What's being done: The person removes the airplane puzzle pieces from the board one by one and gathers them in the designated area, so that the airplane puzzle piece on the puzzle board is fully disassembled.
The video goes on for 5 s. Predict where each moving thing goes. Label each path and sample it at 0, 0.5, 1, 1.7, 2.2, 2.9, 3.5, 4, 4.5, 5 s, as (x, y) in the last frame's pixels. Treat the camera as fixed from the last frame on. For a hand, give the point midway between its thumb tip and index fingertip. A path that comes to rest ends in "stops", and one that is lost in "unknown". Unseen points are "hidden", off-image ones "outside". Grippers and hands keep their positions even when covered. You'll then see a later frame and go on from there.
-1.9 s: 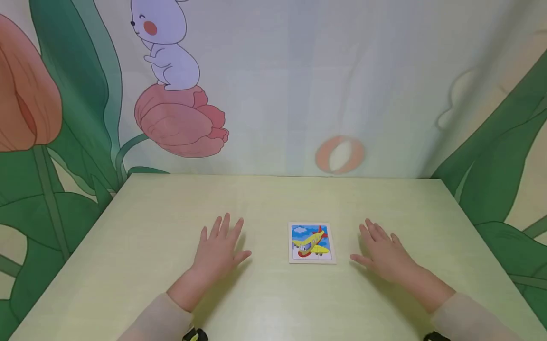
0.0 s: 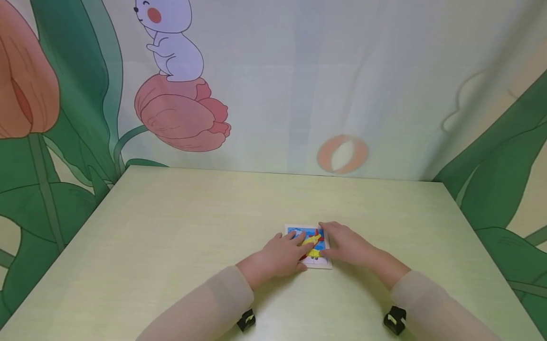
puzzle piece with red and yellow airplane tail: (319, 233) (319, 233) (320, 234) (321, 235) (320, 235) (320, 235) (327, 234) (334, 236) (346, 236) (364, 234)
right hand: (315, 234) (315, 232) (314, 232) (317, 225) (317, 225) (318, 225) (325, 224) (332, 225) (343, 226) (360, 224)

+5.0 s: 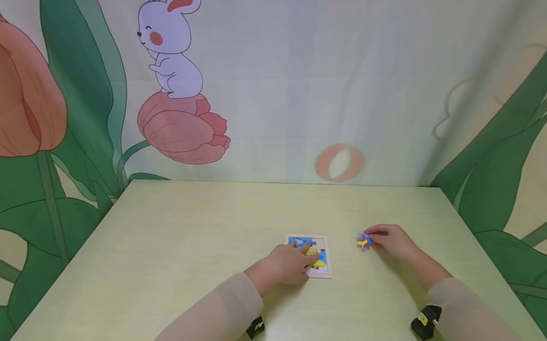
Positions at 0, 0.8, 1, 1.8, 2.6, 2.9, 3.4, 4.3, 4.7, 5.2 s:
puzzle piece with red and yellow airplane tail: (364, 241) (389, 241) (394, 241) (408, 243) stops
left hand: (311, 258) (311, 258) (311, 257) (309, 257) (302, 255) stops
right hand: (360, 230) (383, 230) (389, 229) (400, 231) (394, 226) (366, 226) (317, 235) (310, 234) stops

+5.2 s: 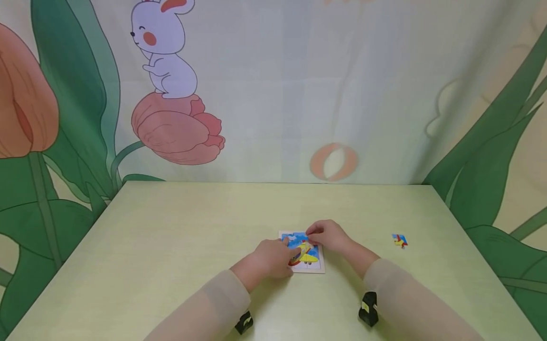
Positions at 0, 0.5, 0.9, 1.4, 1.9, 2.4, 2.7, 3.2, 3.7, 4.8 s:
blue sky puzzle piece: (301, 238) (301, 238) (306, 238) (317, 236) (329, 237) (339, 236) (349, 235) (362, 231) (369, 234) (374, 239)
right hand: (305, 231) (305, 232) (310, 232) (321, 230) (333, 231) (342, 230) (351, 227) (363, 224) (370, 226) (377, 226)

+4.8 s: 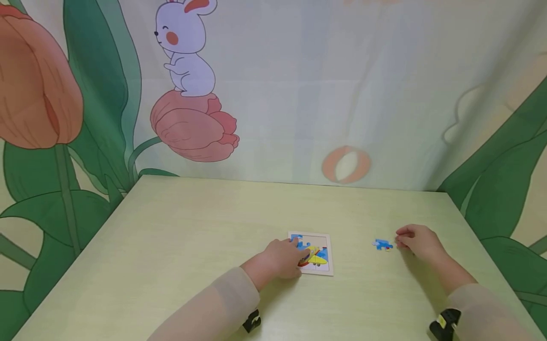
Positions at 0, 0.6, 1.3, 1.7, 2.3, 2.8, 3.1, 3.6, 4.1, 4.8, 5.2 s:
right hand: (388, 231) (377, 235) (360, 232) (327, 234) (304, 231) (302, 232) (303, 231) (303, 230) (301, 228) stops

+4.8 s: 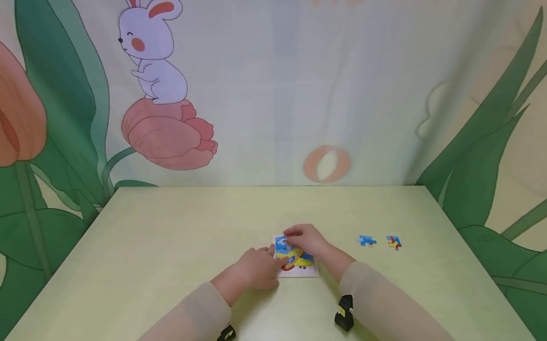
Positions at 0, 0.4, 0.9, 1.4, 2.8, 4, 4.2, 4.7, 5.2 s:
blue puzzle piece with white cloud: (282, 242) (282, 243) (292, 239) (308, 238) (339, 232) (339, 238) stops
left hand: (281, 263) (281, 263) (282, 263) (282, 263) (282, 263) (282, 263) (282, 263) (283, 262) (296, 272)
right hand: (284, 232) (283, 232) (292, 230) (308, 230) (336, 224) (337, 229) (336, 226) (311, 238) (305, 248)

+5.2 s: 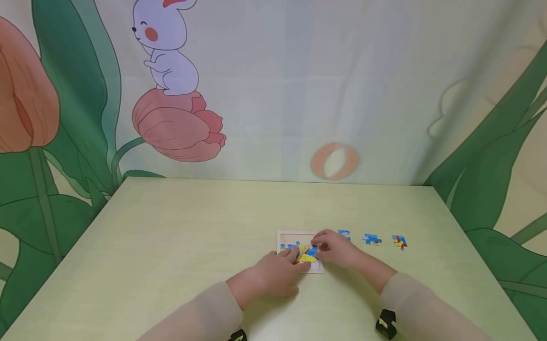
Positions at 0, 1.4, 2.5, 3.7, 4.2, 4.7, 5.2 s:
blue puzzle piece with yellow fuselage section: (312, 252) (312, 251) (319, 248) (355, 250) (367, 251) (383, 252) (399, 254)
right hand: (310, 244) (312, 240) (319, 238) (352, 238) (363, 240) (378, 239) (394, 242)

